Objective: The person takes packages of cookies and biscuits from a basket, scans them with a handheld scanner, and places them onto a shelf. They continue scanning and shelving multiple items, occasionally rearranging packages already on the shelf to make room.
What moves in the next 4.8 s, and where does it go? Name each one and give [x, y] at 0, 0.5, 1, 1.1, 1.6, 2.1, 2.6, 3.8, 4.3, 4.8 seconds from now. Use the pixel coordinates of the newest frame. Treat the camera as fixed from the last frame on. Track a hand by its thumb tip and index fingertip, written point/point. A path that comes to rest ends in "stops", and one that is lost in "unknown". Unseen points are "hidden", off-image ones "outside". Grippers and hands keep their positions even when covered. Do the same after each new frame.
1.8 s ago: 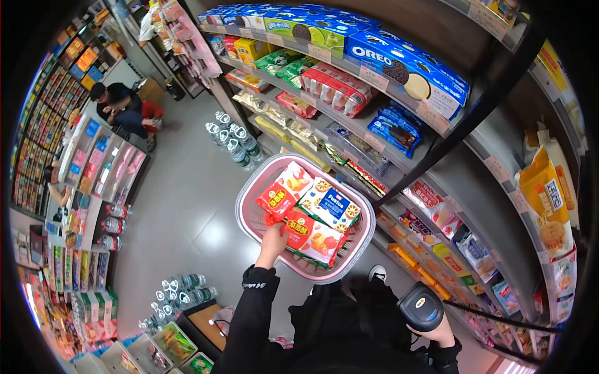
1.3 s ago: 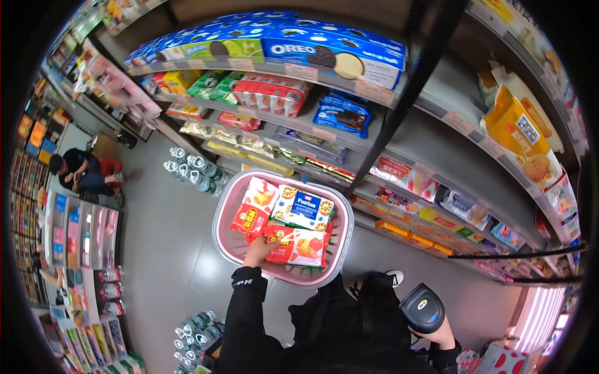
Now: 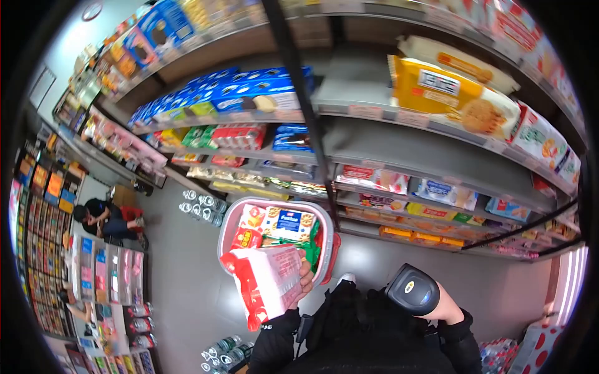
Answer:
black handheld barcode scanner: [413, 290] [475, 292] [490, 287] [493, 288] [506, 295] [519, 311] [531, 302] [556, 220] [558, 227] [557, 229]
red and white strawberry biscuit pack: [266, 281] [451, 257] [516, 257] [518, 260] [532, 277] [510, 287] [534, 266] hidden hidden hidden
left hand: [274, 259]/[302, 252] [409, 224]/[427, 219] [464, 231]/[475, 235] [467, 235]/[478, 237] [488, 252]/[496, 251] [483, 252]/[485, 248] [509, 247]/[504, 249] [520, 161]/[521, 164] [525, 158]/[526, 163] [536, 159]/[535, 163]
right hand: [410, 313]/[408, 284] [473, 314]/[469, 284] [489, 310]/[487, 284] [492, 311]/[490, 285] [503, 317]/[504, 289] [509, 330]/[517, 301] [519, 318]/[529, 295] [555, 230]/[554, 216] [556, 236]/[558, 221] [555, 237]/[556, 222]

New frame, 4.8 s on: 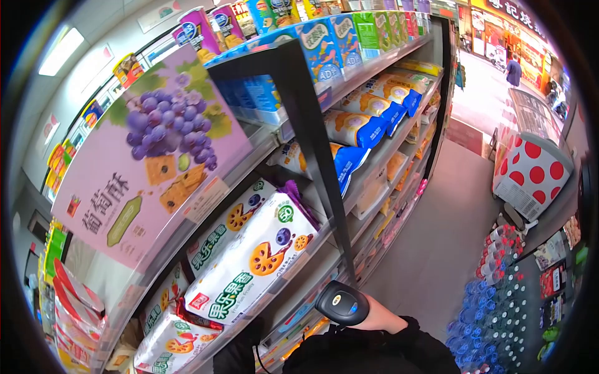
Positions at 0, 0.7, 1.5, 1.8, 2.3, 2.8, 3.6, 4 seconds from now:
black handheld barcode scanner: [342, 304] [353, 369] outside outside outside outside outside outside
left hand: [243, 271]/[257, 260] [255, 352]/[256, 339] outside outside outside outside outside outside
right hand: [342, 326]/[337, 291] outside/[349, 364] outside outside outside outside outside outside

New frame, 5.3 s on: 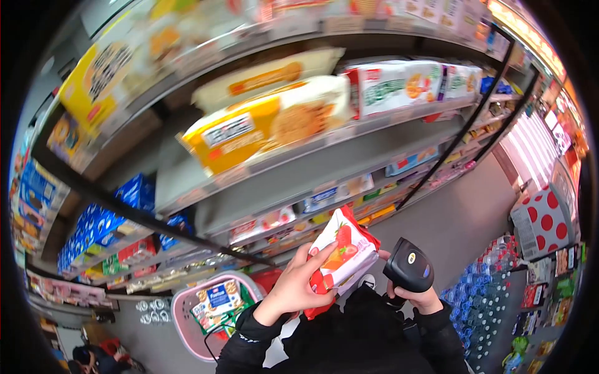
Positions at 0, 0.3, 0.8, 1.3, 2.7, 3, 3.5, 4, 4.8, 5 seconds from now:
black handheld barcode scanner: [409, 266] [478, 242] [503, 234] [505, 204] [475, 162] [478, 163] [483, 170] [488, 192] [432, 247] [416, 255]
red and white strawberry biscuit pack: [341, 259] [437, 219] [475, 212] [460, 143] [455, 121] [451, 124] [460, 120] [446, 122] stops
left hand: [330, 292]/[334, 244] [426, 255]/[445, 213] [474, 233]/[482, 200] [461, 163]/[470, 137] [451, 118]/[455, 105] [442, 116]/[442, 107] [459, 116]/[458, 111] [453, 173]/[453, 162] [357, 285]/[344, 279] [334, 299]/[322, 294]
right hand: [393, 296]/[390, 257] [468, 264]/[461, 241] [497, 250]/[493, 231] [500, 216]/[497, 193] [472, 174]/[467, 157] [476, 174]/[471, 159] [479, 180]/[477, 168] [482, 206]/[482, 193] [433, 267]/[431, 259] [418, 276]/[415, 266]

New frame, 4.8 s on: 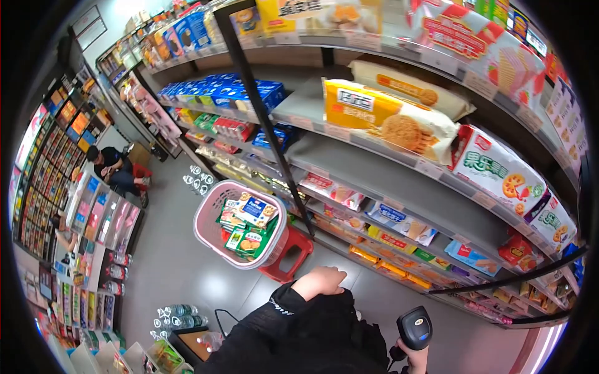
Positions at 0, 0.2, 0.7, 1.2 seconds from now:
black handheld barcode scanner: [415, 328] [398, 318] [324, 282] [302, 294]
left hand: [342, 291]/[340, 280] [318, 283]/[316, 272] [250, 233]/[251, 223] [249, 225]/[266, 200]
right hand: [398, 343]/[404, 335] [382, 334]/[388, 325] [309, 295]/[316, 288] [283, 303]/[293, 297]

